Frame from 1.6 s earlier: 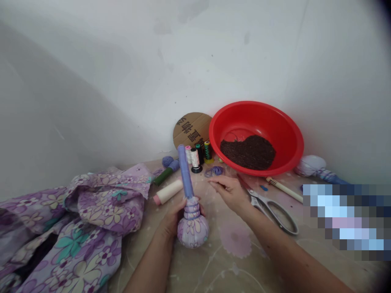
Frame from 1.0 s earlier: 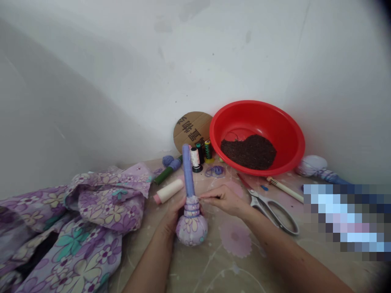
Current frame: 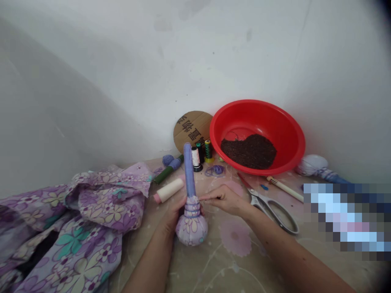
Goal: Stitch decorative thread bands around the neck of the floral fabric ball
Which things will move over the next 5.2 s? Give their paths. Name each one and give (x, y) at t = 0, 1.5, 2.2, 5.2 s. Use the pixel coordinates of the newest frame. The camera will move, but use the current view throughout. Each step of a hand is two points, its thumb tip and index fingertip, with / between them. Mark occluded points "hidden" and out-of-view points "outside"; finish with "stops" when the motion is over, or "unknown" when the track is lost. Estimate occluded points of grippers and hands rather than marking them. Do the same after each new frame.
right hand: (203, 204)/(196, 199) (203, 200)/(198, 202) (204, 203)/(198, 204) (204, 194)/(197, 198)

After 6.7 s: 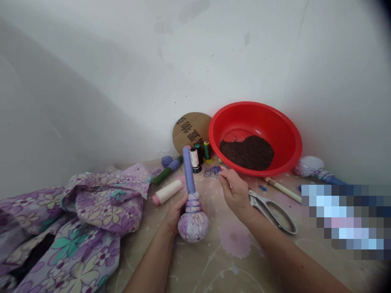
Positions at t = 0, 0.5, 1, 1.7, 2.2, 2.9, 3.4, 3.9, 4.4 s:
sewing needle with thread: (218, 173) (211, 181) (197, 196) (197, 198) (198, 198) stops
left hand: (191, 193)/(195, 197) (193, 198)/(195, 199) (190, 196)/(192, 197) (190, 197)/(193, 197) (191, 199)/(193, 200) (193, 200)/(196, 203) (193, 200)/(196, 202) (192, 202)/(196, 203) (192, 202)/(196, 209)
right hand: (222, 178)/(217, 179) (214, 183)/(210, 185) (204, 198)/(197, 198) (203, 202)/(195, 198) (202, 201)/(195, 198) (202, 199)/(198, 201) (203, 200)/(197, 201) stops

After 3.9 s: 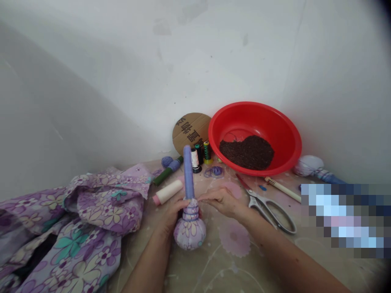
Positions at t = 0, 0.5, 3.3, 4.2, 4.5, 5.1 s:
sewing needle with thread: (197, 201) (198, 201) (199, 194) (232, 164) (237, 162) (240, 159)
right hand: (202, 201)/(195, 202) (200, 201)/(195, 203) (203, 195)/(200, 202) (237, 163)/(234, 168) (241, 159)/(241, 165) (244, 158)/(242, 161)

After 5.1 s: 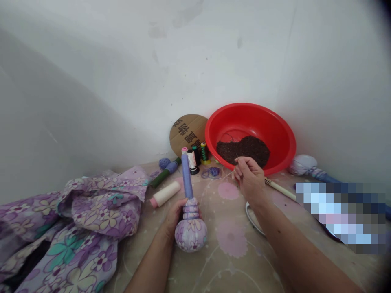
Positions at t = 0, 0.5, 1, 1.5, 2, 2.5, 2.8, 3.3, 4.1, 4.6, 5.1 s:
floral fabric ball with purple handle: (191, 212) (190, 216) (192, 215) (192, 215) (191, 216) (192, 217) (192, 216) (192, 217) (196, 217) (198, 218) (200, 217)
sewing needle with thread: (235, 160) (200, 179) (202, 201) (198, 205) (197, 206) (198, 207) (199, 207) (199, 207) (203, 208) (200, 206) (215, 189)
left hand: (189, 199)/(196, 204) (188, 201)/(195, 208) (189, 203)/(197, 209) (189, 202)/(197, 207) (191, 204)/(197, 207) (194, 204)/(198, 212) (195, 205)/(200, 216) (191, 200)/(198, 209) (195, 200)/(202, 205) (198, 203)/(202, 206) (199, 202)/(203, 208)
right hand: (240, 159)/(237, 162) (203, 182)/(200, 183) (207, 203)/(200, 201) (205, 213)/(196, 206) (205, 213)/(195, 206) (207, 211)/(197, 207) (206, 211)/(197, 208) (203, 210)/(199, 211) (207, 213)/(200, 209) (204, 205)/(202, 209) (214, 188)/(215, 196)

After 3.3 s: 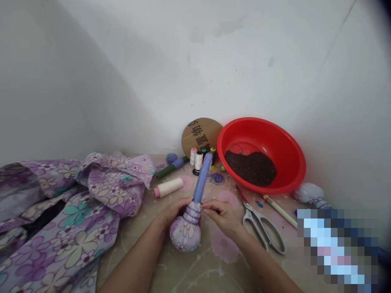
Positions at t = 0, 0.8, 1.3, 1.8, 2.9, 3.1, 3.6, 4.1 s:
sewing needle with thread: (201, 207) (204, 208) (202, 206) (221, 193) (225, 191) (214, 197) (203, 208) (202, 209)
left hand: (194, 198)/(199, 208) (199, 199)/(203, 205) (201, 202)/(203, 206) (202, 202)/(204, 208) (196, 200)/(201, 208) stops
right hand: (204, 210)/(200, 210) (207, 214)/(201, 208) (207, 206)/(203, 208) (221, 192)/(219, 199) (229, 195)/(223, 193) (218, 200)/(213, 201) (211, 213)/(203, 207) (210, 215)/(201, 207)

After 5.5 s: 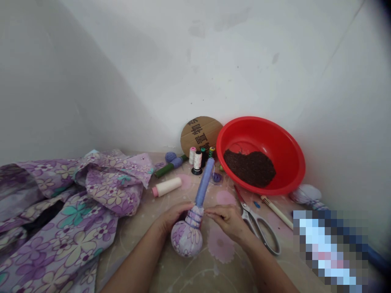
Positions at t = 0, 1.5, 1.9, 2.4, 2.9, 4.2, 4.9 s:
sewing needle with thread: (204, 213) (204, 213) (203, 209) (203, 205) (227, 190) (218, 197) (201, 209)
right hand: (209, 214)/(202, 213) (206, 216)/(205, 211) (208, 211)/(204, 211) (206, 207)/(205, 211) (226, 193)/(223, 198) (223, 204)/(216, 200) (206, 214)/(198, 208)

